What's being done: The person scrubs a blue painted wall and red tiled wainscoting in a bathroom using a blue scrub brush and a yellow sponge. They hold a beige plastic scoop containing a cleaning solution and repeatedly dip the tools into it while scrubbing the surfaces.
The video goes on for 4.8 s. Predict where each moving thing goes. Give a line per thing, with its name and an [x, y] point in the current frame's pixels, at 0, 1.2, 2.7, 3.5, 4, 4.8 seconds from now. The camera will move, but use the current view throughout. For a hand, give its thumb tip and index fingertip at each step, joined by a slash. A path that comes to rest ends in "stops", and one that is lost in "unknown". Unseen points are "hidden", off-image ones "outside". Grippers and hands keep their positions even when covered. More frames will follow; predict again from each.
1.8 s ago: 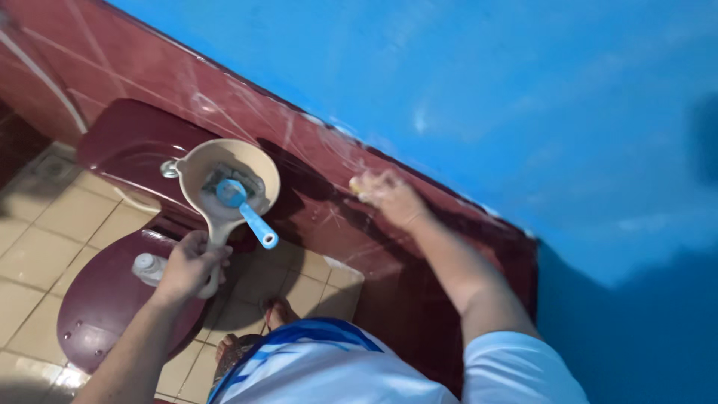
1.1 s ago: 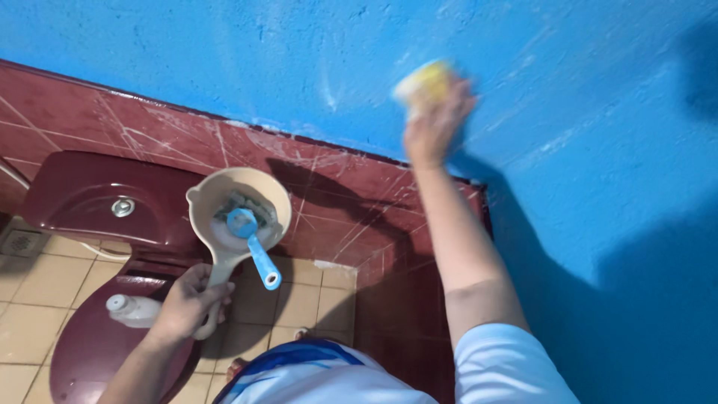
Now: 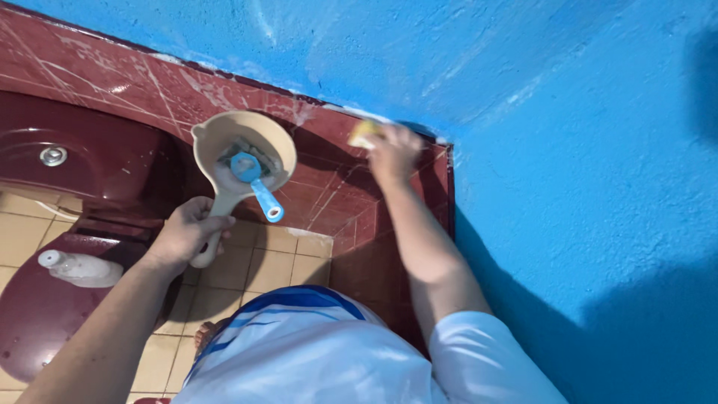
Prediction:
beige plastic scoop: [243, 160] [269, 239] outside outside outside outside
blue scrub brush: [257, 185] [273, 265] outside outside outside outside
yellow sponge: [366, 135] [403, 285] outside outside outside hidden
gray-green scouring cloth: [254, 157] [279, 242] outside outside outside hidden
left hand: [230, 220]/[225, 217] [231, 291]/[231, 283] outside outside outside outside
right hand: [372, 150]/[367, 139] [405, 293]/[412, 281] outside outside outside outside

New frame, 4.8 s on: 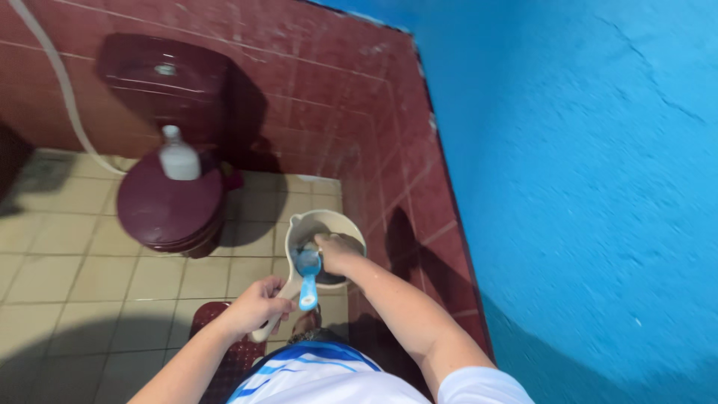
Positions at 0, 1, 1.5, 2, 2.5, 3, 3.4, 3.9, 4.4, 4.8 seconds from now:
beige plastic scoop: [321, 251] [245, 194] [120, 157] outside outside outside outside outside outside outside
blue scrub brush: [309, 278] [217, 199] [91, 175] outside outside outside outside outside outside outside
yellow sponge: hidden [249, 192] [109, 142] outside outside outside outside outside outside outside
gray-green scouring cloth: hidden hidden [86, 145] outside outside outside outside outside outside outside
left hand: [292, 306]/[294, 296] [248, 252]/[243, 245] [148, 225]/[135, 216] outside outside outside outside outside outside outside
right hand: [326, 255]/[320, 243] [260, 209]/[230, 192] [102, 195]/[78, 182] outside outside outside outside outside outside [88, 7]/outside

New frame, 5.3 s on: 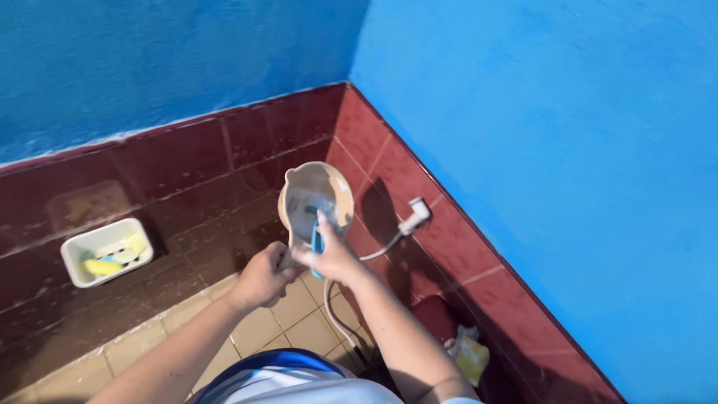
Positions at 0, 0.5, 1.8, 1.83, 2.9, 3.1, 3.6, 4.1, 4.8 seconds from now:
beige plastic scoop: [315, 205] [224, 240] [217, 196] [219, 194] [211, 203] [180, 213] [91, 256] outside outside
blue scrub brush: [316, 237] [262, 246] [274, 139] [278, 135] [262, 138] [248, 145] [173, 166] [17, 318] outside
left hand: [301, 270]/[291, 260] [209, 316]/[200, 304] [223, 245]/[212, 247] [226, 244]/[215, 245] [231, 250]/[224, 256] [209, 260]/[204, 265] [138, 302]/[132, 306] [29, 374]/[25, 374] outside
right hand: [301, 248]/[323, 208] [286, 265]/[278, 250] [287, 163]/[286, 142] [293, 159]/[292, 139] [270, 161]/[267, 139] [253, 167]/[247, 145] [191, 189]/[176, 165] [69, 292]/[53, 290] [137, 235]/[137, 222]

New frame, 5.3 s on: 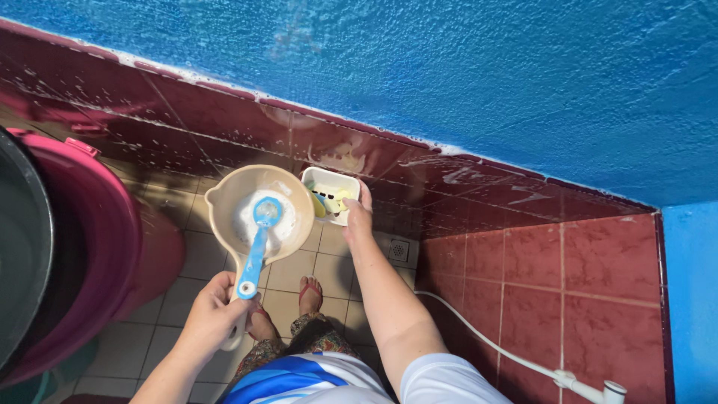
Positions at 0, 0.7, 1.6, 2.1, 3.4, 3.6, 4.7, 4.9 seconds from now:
beige plastic scoop: [260, 219] [253, 209] [242, 231] [269, 232] [324, 289] [358, 326] outside outside
blue scrub brush: [257, 246] [252, 233] [242, 254] [267, 252] [309, 306] [337, 338] outside outside
white soap dish with soap pieces: [332, 196] [330, 195] [324, 199] [311, 197] [378, 304] [415, 345] outside outside
left hand: [251, 295]/[250, 286] [251, 278]/[247, 272] [245, 294]/[241, 289] [270, 292]/[266, 289] [274, 350]/[278, 339] [298, 373]/[301, 363] outside outside
right hand: [345, 201]/[356, 179] [351, 202]/[356, 178] [342, 204]/[356, 178] [315, 197]/[316, 169] [395, 310]/[400, 301] [423, 364]/[425, 357] outside outside

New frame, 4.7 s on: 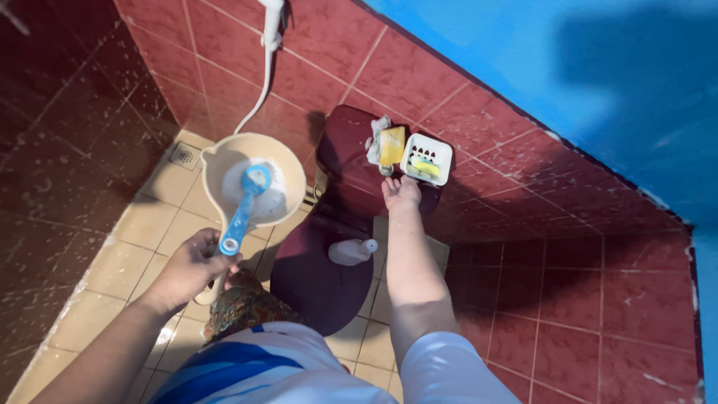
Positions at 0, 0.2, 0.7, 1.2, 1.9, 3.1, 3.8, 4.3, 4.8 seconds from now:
beige plastic scoop: [254, 185] [237, 190] [97, 229] outside outside outside outside outside outside
blue scrub brush: [243, 209] [229, 214] [119, 253] outside outside outside outside outside outside
left hand: [236, 255]/[234, 250] [221, 264]/[220, 255] [132, 314]/[126, 301] [17, 375]/[17, 373] outside outside outside outside outside
right hand: [404, 173]/[399, 173] [391, 171]/[386, 173] [128, 284]/[125, 231] [44, 311]/[16, 278] outside outside outside outside outside

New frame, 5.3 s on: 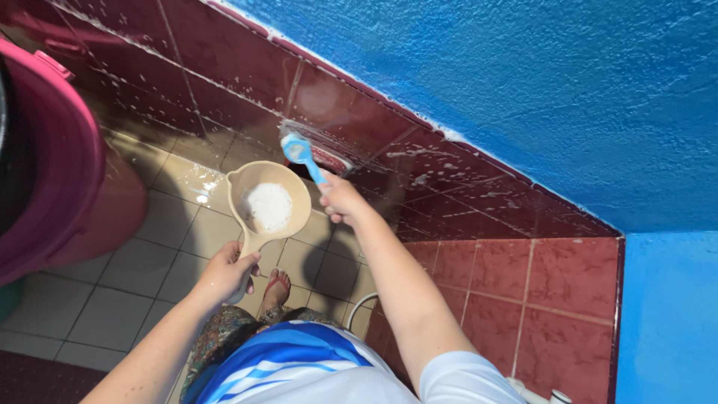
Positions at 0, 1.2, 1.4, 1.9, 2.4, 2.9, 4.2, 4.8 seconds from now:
beige plastic scoop: [268, 204] [255, 208] [251, 209] [247, 211] [252, 204] [294, 173] [261, 162] [266, 170]
blue scrub brush: [310, 165] [313, 184] [312, 188] [303, 192] [320, 200] [370, 188] [417, 170] [427, 164]
left hand: [258, 254]/[255, 256] [249, 260]/[246, 262] [245, 262]/[243, 263] [239, 265]/[237, 269] [247, 263]/[245, 257] [289, 235]/[281, 228] [233, 226]/[230, 226] [241, 230]/[238, 229]
right hand: [323, 188]/[317, 173] [315, 207]/[319, 196] [316, 204]/[316, 192] [302, 203]/[296, 201] [321, 220]/[322, 208] [367, 219]/[368, 203] [405, 204]/[419, 173] [427, 207]/[443, 177]

